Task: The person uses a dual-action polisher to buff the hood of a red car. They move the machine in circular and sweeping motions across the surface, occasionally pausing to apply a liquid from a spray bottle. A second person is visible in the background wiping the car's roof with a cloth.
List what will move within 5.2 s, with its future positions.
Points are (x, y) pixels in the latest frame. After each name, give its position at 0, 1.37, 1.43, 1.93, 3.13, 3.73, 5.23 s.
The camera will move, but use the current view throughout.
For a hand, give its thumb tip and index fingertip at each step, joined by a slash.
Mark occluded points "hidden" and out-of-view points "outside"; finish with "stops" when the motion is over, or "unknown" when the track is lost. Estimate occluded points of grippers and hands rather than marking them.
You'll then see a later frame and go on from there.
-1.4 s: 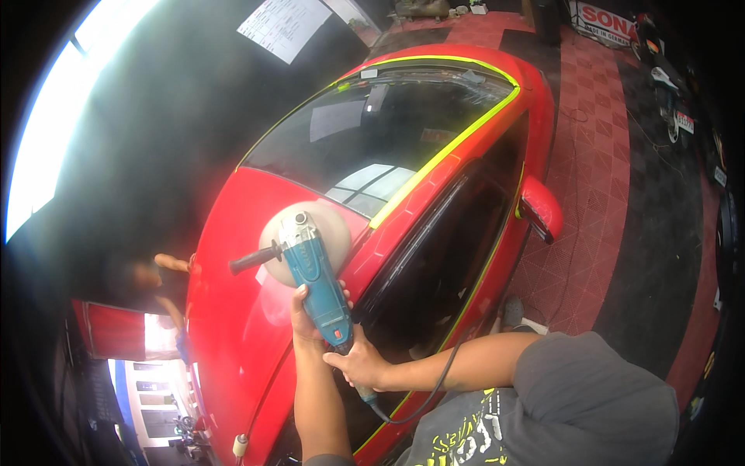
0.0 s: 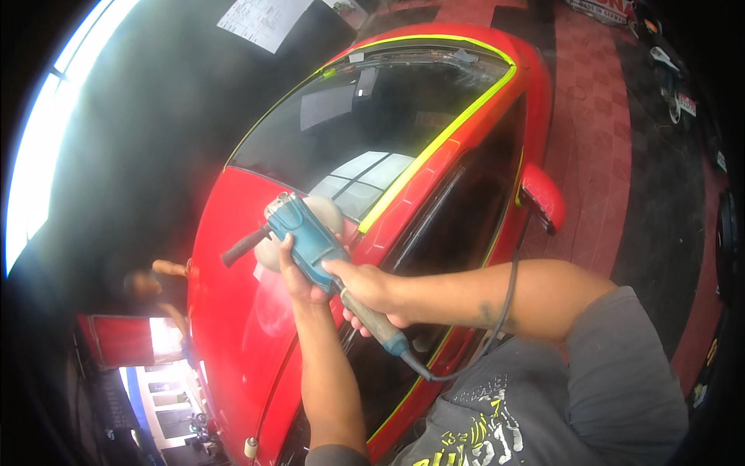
teal electric polisher: (312, 247) (305, 291) (304, 293) (317, 261) (293, 309) (287, 291) (262, 340)
left hand: (284, 237)/(318, 222) (280, 288)/(318, 270) (278, 291)/(315, 273) (290, 262)/(330, 244) (270, 317)/(306, 293) (267, 302)/(300, 272) (249, 351)/(271, 319)
right hand: (324, 259)/(336, 304) (358, 382)/(358, 315) (357, 384)/(356, 318) (361, 362)/(365, 293) (353, 397)/(348, 334) (340, 363)/(331, 296) (324, 397)/(304, 340)

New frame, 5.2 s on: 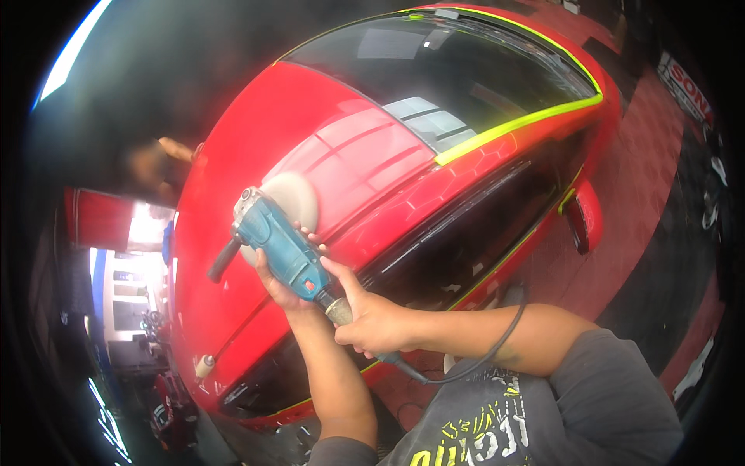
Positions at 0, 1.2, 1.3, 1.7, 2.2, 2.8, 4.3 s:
teal electric polisher: (279, 245) (367, 186) (350, 199) (273, 265) (251, 279) (285, 210) (321, 274)
left hand: (256, 254)/(294, 224) (362, 189)/(390, 164) (346, 204)/(372, 178) (269, 278)/(291, 237) (237, 281)/(257, 248) (275, 187)/(291, 174) (317, 261)/(348, 230)
right hand: (341, 336)/(333, 259) (468, 258)/(447, 185) (456, 261)/(428, 190) (375, 294)/(329, 244) (320, 315)/(287, 259) (360, 274)/(332, 221) (431, 345)/(387, 304)

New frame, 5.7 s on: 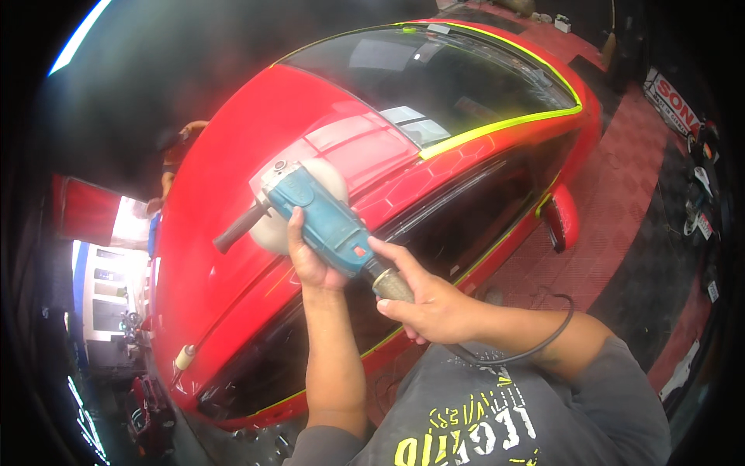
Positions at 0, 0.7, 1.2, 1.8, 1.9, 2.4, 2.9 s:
teal electric polisher: (314, 218) (276, 230) (364, 152) (345, 169) (343, 171) (321, 187) (273, 223)
left hand: (290, 211)/(330, 196) (251, 231)/(287, 207) (335, 141)/(376, 143) (317, 161)/(360, 161) (314, 164)/(358, 162) (293, 181)/(337, 175) (247, 227)/(286, 208)
right hand: (382, 308)/(374, 242) (332, 307)/(322, 246) (394, 238)/(403, 185) (384, 257)/(387, 206) (382, 259)/(385, 208) (363, 275)/(365, 222) (320, 304)/(315, 248)

